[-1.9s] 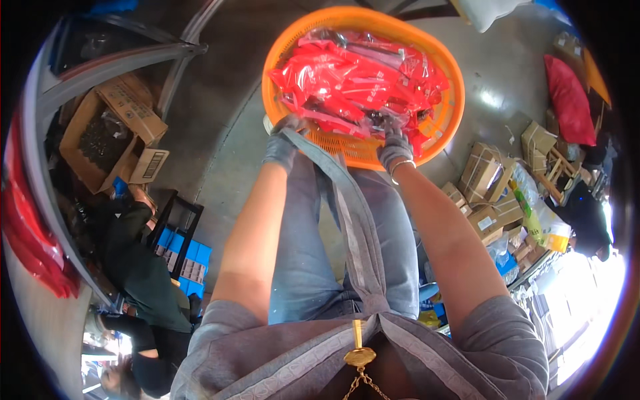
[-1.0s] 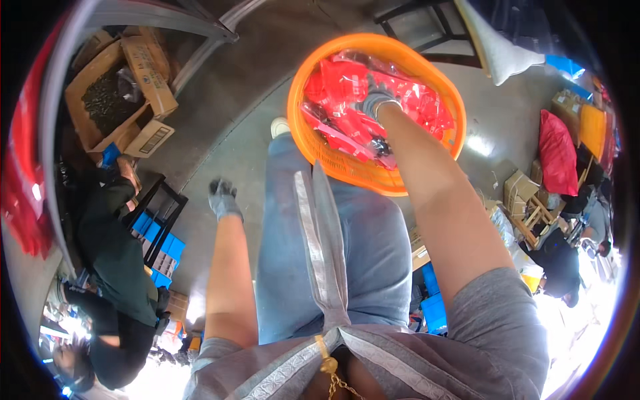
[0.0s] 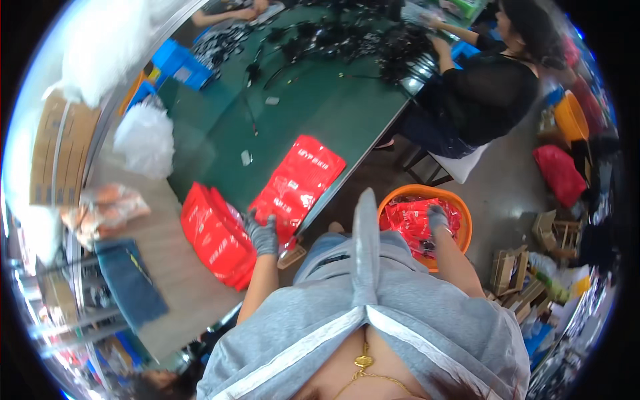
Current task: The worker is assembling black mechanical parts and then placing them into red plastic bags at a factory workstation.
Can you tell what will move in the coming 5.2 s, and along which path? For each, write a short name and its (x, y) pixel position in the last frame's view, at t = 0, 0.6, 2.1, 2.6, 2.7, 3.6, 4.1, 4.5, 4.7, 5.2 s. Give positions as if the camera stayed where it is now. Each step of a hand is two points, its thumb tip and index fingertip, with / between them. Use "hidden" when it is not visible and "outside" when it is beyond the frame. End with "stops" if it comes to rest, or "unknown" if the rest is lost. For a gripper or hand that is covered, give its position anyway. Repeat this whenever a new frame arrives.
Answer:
stack of red plastic bags: (297, 188) (292, 188) (296, 186) (292, 157) stops
black brake lever with cable: hidden (390, 77) (390, 77) (382, 77) (365, 81) (332, 103) stops
left hand: (267, 217)/(252, 210) (263, 228)/(262, 230) (263, 213)/(256, 220) (265, 181)/(239, 180) (296, 147)/(270, 138) (347, 111)/(334, 101) (341, 111)/(328, 104) (337, 111)/(327, 104) stops
right hand: (429, 210)/(428, 207) (312, 159)/(326, 155) (342, 142)/(338, 129) (378, 87)/(378, 79) (363, 84)/(365, 85) (354, 82)/(351, 69) (336, 103)/(334, 104) (335, 102)/(330, 105) (337, 104)/(334, 107) (333, 104)/(329, 103)

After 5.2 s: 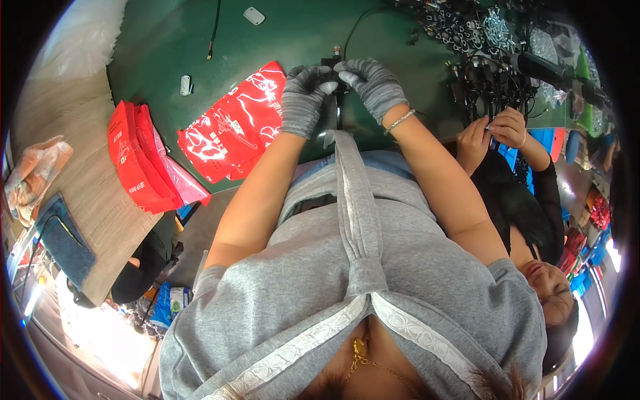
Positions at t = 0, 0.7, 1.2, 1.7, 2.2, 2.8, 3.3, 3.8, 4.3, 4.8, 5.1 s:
black brake lever with cable: (335, 72) (342, 72) (345, 74) (340, 75) (345, 76) (362, 91) (352, 76) (346, 72) (344, 68) (348, 72) (343, 79)
small black clamp: (337, 70) (349, 77) (361, 112) (360, 75) (336, 68) (345, 90) hidden hidden hidden hidden hidden
left hand: (335, 87)/(330, 73) (341, 88)/(334, 80) (335, 87)/(332, 72) (322, 89)/(318, 72) (340, 86)/(336, 70) (346, 103)/(336, 79) (338, 93)/(330, 83) (329, 100)/(323, 82) (335, 81)/(332, 69) (339, 81)/(332, 67) (334, 91)/(326, 76)
right hand: (340, 77)/(339, 68) (350, 85)/(351, 72) (359, 118)/(365, 97) (361, 70)/(360, 70) (343, 72)/(343, 71) (362, 101)/(358, 78) (337, 92)/(341, 82) (349, 93)/(348, 77) (356, 77)/(349, 64) (477, 35)/(493, 32) (483, 28)/(487, 24)

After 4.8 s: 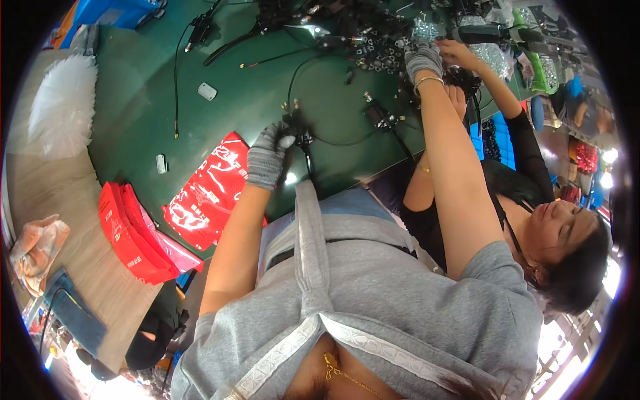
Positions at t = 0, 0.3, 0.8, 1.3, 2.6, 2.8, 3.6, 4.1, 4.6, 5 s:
black brake lever with cable: (297, 128) (293, 137) (280, 142) (277, 146) (282, 134) (281, 134) (283, 133) (279, 136) (280, 132) (286, 136)
handful of silver screws: (425, 32) (420, 25) (422, 23) (414, 34) (324, 104) stops
left hand: (292, 137)/(283, 126) (289, 148)/(279, 135) (277, 160)/(269, 151) (274, 158)/(264, 151) (278, 149)/(270, 140) stops
right hand: (408, 50)/(422, 41) (413, 40)/(417, 34) (413, 21)/(422, 26) (410, 33)/(403, 29) (296, 125)/(290, 117) (289, 134)/(283, 129) (293, 138)/(288, 135) (290, 138)/(287, 132) (278, 137)/(292, 134) (330, 78)/(335, 66)

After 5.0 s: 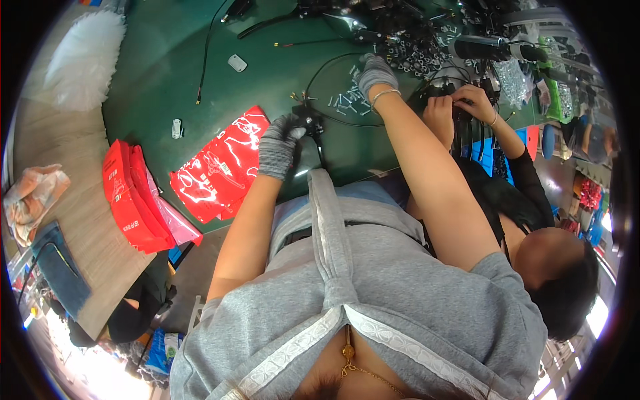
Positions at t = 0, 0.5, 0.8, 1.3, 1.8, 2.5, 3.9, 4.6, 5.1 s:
black brake lever with cable: (309, 118) (308, 120) (300, 130) (290, 137) (296, 134) (294, 131) (312, 111) (373, 99) (371, 113)
left hand: (301, 130)/(295, 118) (300, 131)/(292, 118) (299, 129)/(293, 118) (291, 127)/(288, 116) (295, 130)/(289, 121) (296, 128)/(294, 118) (306, 125)/(300, 111) (347, 121)/(340, 97) (372, 121)/(368, 103)
right hand: (359, 70)/(366, 60) (310, 93)/(303, 87) (297, 122)/(288, 119) (288, 126)/(285, 118) (287, 127)/(296, 119) (296, 124)/(294, 116) (309, 131)/(321, 126) (379, 118)/(384, 104) (421, 113)/(426, 113)

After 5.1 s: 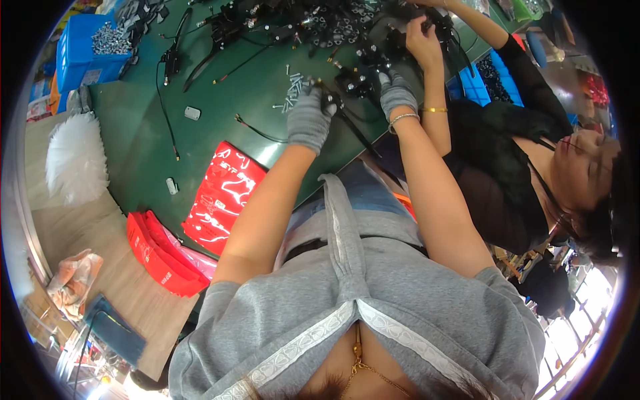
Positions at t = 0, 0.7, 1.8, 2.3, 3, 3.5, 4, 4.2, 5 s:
black brake lever with cable: (328, 101) (265, 144) (225, 119) (256, 141) (253, 168) (253, 166) (241, 176) (223, 188) hidden
red plastic bag: hidden (213, 211) (213, 211) (226, 194) (212, 208) (210, 202) (190, 205) (190, 189) (118, 176)
left hand: (333, 108)/(321, 92) (276, 152)/(262, 143) (229, 156)/(219, 145) (244, 163)/(236, 159) (235, 182)/(228, 174) (237, 180)/(234, 167) (236, 183)/(231, 175) (216, 187)/(210, 181) (104, 185)/(109, 178)
right hand: (382, 76)/(391, 74) (297, 147)/(286, 119) (268, 139)/(278, 132) (305, 140)/(312, 125) (294, 163)/(296, 149) (294, 157)/(298, 139) (256, 183)/(257, 169) (247, 196)/(250, 185) (358, 106)/(384, 84)

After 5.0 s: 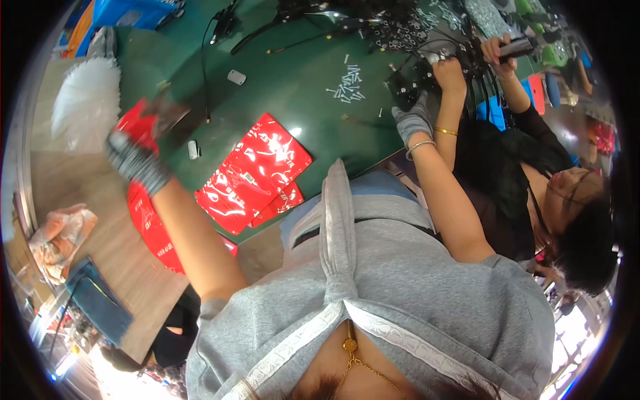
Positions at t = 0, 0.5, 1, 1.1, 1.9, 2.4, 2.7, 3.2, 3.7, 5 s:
black brake lever with cable: (403, 89) (400, 84) (312, 138) (309, 141) (282, 185) (255, 207) (237, 215) hidden hidden hidden
red plastic bag: (145, 122) (188, 118) stops
red plastic bag: (254, 170) (254, 170) (250, 168) (250, 169) (242, 175) (236, 182) (210, 203) (190, 207) (143, 123) (171, 67)
left hand: (124, 130)/(130, 125) (296, 143)/(277, 139) (281, 140)/(277, 138) (280, 144)/(276, 141) (267, 161)/(265, 153) (250, 167)/(250, 160) (233, 187)/(234, 183) (149, 239)/(152, 224) (120, 131)/(115, 125) (185, 189)/(175, 193)
right hand: (398, 107)/(423, 93) (404, 105)/(410, 100) (363, 111)/(375, 103) (359, 115)/(373, 111) (341, 154)/(343, 138) (296, 176)/(299, 156) (260, 203)/(256, 184) (228, 212)/(217, 173) (303, 115)/(295, 103) (332, 120)/(329, 121)

